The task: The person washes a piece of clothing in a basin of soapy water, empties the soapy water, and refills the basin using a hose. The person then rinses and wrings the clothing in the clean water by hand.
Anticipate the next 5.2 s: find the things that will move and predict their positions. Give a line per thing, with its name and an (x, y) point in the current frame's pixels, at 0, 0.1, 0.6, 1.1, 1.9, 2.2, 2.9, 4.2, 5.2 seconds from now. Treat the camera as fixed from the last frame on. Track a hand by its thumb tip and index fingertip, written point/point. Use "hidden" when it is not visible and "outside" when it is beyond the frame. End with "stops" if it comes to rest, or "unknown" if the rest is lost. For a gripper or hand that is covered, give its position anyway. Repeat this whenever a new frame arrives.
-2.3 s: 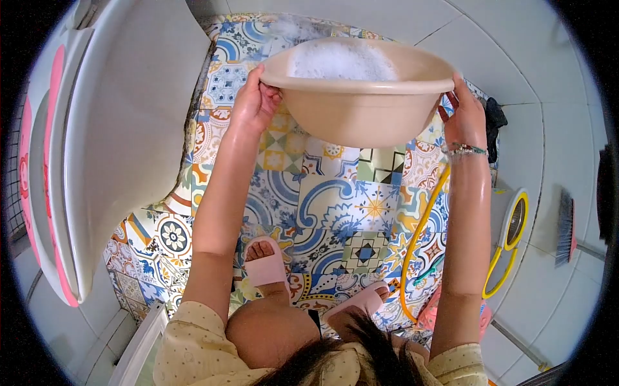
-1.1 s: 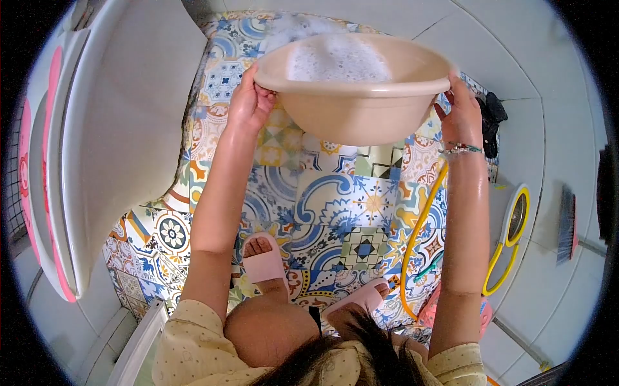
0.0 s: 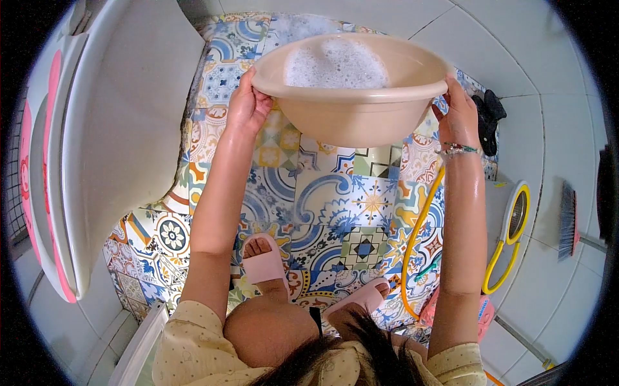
beige plastic basin: (350, 90) (350, 90) (349, 85) (346, 73) (357, 91) (363, 98) (387, 87) (394, 57) (392, 142)
left hand: (250, 69)/(260, 72) (251, 68)/(259, 75) (250, 62)/(254, 76) (244, 50)/(248, 63) (261, 84)/(265, 99) (276, 93)/(282, 109) (298, 97)/(303, 110) (314, 89)/(319, 102) (332, 161)/(328, 151)
right hand: (447, 75)/(441, 77) (447, 74)/(441, 76) (448, 55)/(438, 58) (433, 18)/(432, 32) (453, 87)/(445, 88) (458, 117)/(448, 116) (463, 34)/(464, 47) outside (443, 206)/(441, 204)

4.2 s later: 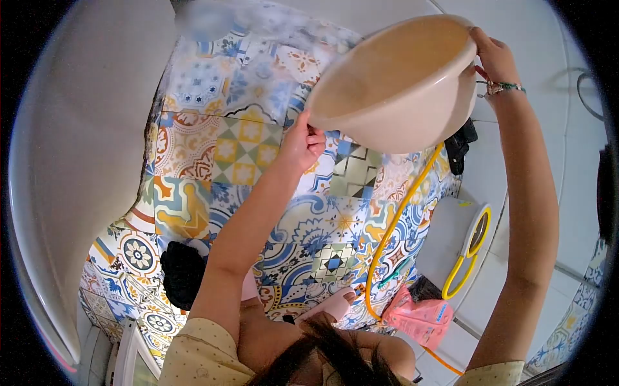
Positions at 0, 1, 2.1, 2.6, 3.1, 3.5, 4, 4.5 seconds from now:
beige plastic basin: (397, 85) (385, 179) hidden hidden (409, 206) stops
orange-yellow hose: (385, 239) (385, 239) (385, 239) (385, 239) (385, 239) (379, 251) (405, 234) (436, 269)
left hand: (306, 108)/(311, 126) (322, 195)/(317, 182) (480, 239)/(498, 210) (462, 178)/(482, 158) (389, 221)/(391, 205) (349, 210)/(352, 201) (352, 204)/(354, 196) (364, 198)/(363, 194)
right hand: (471, 28)/(468, 38) (418, 234)/(415, 230) unknown

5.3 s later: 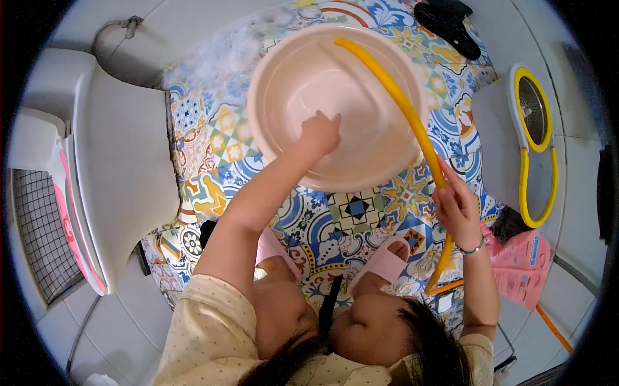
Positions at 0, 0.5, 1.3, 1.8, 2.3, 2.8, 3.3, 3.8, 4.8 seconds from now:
orange-yellow hose: (434, 166) (431, 171) (445, 207) (453, 228) (485, 205) (509, 229) (472, 201) (449, 195) (369, 186)
left hand: (334, 136)/(335, 120) (340, 128)/(343, 108) (321, 42)/(333, 38) (321, 45)/(329, 41) (340, 65)/(347, 69) (333, 100)/(337, 103) (296, 72)/(307, 69) (267, 56)/(282, 53) (343, 137)/(346, 167)
right hand: (441, 193)/(439, 161) (441, 202)/(437, 170) (472, 240)/(461, 211) (487, 247)/(479, 222) (508, 233)/(501, 209) (530, 268)/(526, 246) (495, 243)/(488, 213) (465, 232)/(454, 199) outside/(367, 6)

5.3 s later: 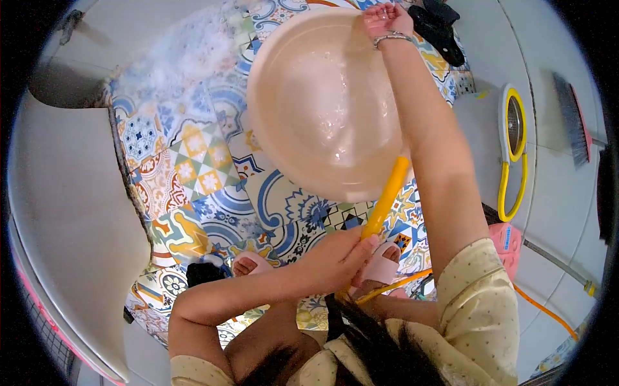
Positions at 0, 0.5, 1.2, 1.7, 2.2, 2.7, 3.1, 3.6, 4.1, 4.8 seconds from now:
orange-yellow hose: (372, 227) (368, 202) (364, 226) (471, 202) (510, 203) (518, 210) (522, 210) (506, 209) (520, 201) (505, 194)
left hand: (374, 239)/(366, 258) (372, 205)/(369, 238) (359, 161)/(364, 184) (329, 104)/(321, 86) (275, 149)/(278, 152) (317, 167)/(315, 166) (312, 170)/(313, 166) (308, 171)/(310, 164) (313, 172)/(310, 163) (313, 170)/(314, 165)
right hand: (393, 5)/(390, 13) (365, 27)/(357, 31) (378, 146)/(371, 155) (464, 205)/(477, 179) (505, 205)/(519, 190) (512, 212)/(525, 199) (516, 213)/(529, 201) (500, 220)/(509, 197) (506, 216)/(523, 200) (494, 208)/(507, 190)

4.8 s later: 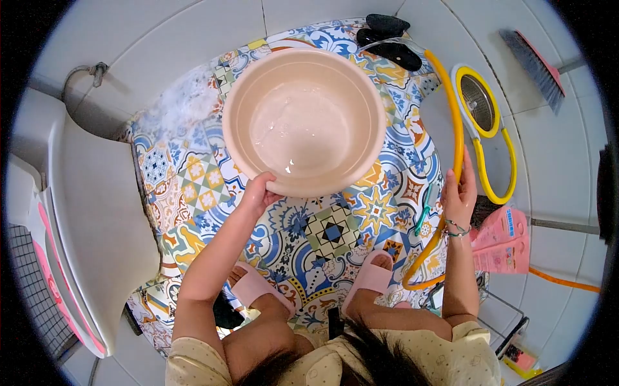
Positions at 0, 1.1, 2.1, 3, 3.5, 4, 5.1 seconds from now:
beige plastic basin: (304, 123) (304, 123) (305, 127) (289, 114) (259, 89) (257, 82) (294, 118)
orange-yellow hose: (458, 154) (429, 169) (374, 163) (360, 126) (389, 112) (417, 121) (385, 163)
left hand: (273, 174)/(279, 173) (273, 175)/(277, 173) (254, 185)/(261, 178) (223, 159)/(234, 161) (219, 154)/(228, 156) (216, 145)/(230, 144) (193, 212)/(192, 200)
right hand: (450, 173)/(461, 151) (427, 180)/(429, 157) (367, 180)/(369, 174) (346, 142)/(346, 116) (373, 141)/(376, 116) (400, 145)/(402, 120) (389, 175)/(378, 173)

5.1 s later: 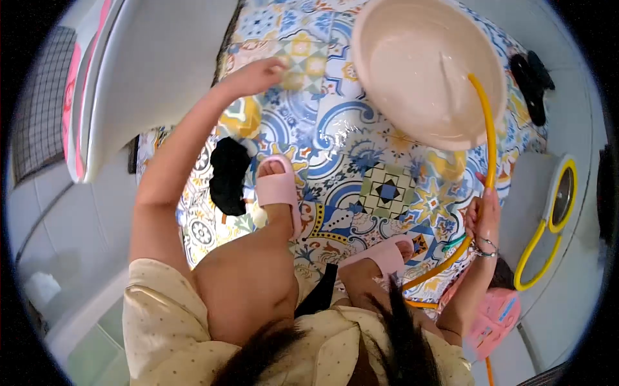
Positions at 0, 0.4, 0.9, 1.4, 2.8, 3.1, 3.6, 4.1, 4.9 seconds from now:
orange-yellow hose: (491, 174) (473, 149) (493, 173) (495, 189) (471, 171) (471, 171) (470, 173) (464, 177) (462, 177)
black garment: (229, 176) (231, 172) (316, 34) (431, 80) stops
left hand: (281, 79)/(285, 69) (236, 177)/(214, 151) (300, 10)/(294, 7) (403, 55)/(407, 37) (401, 88)/(394, 89) stops
right hand: (489, 186)/(477, 176) (473, 159)/(461, 150) (492, 179)/(481, 167) (493, 196)/(484, 185) (471, 179)/(461, 168) (470, 179)/(460, 168) (469, 180)/(460, 170) (462, 180)/(453, 173) (459, 180)/(456, 181)

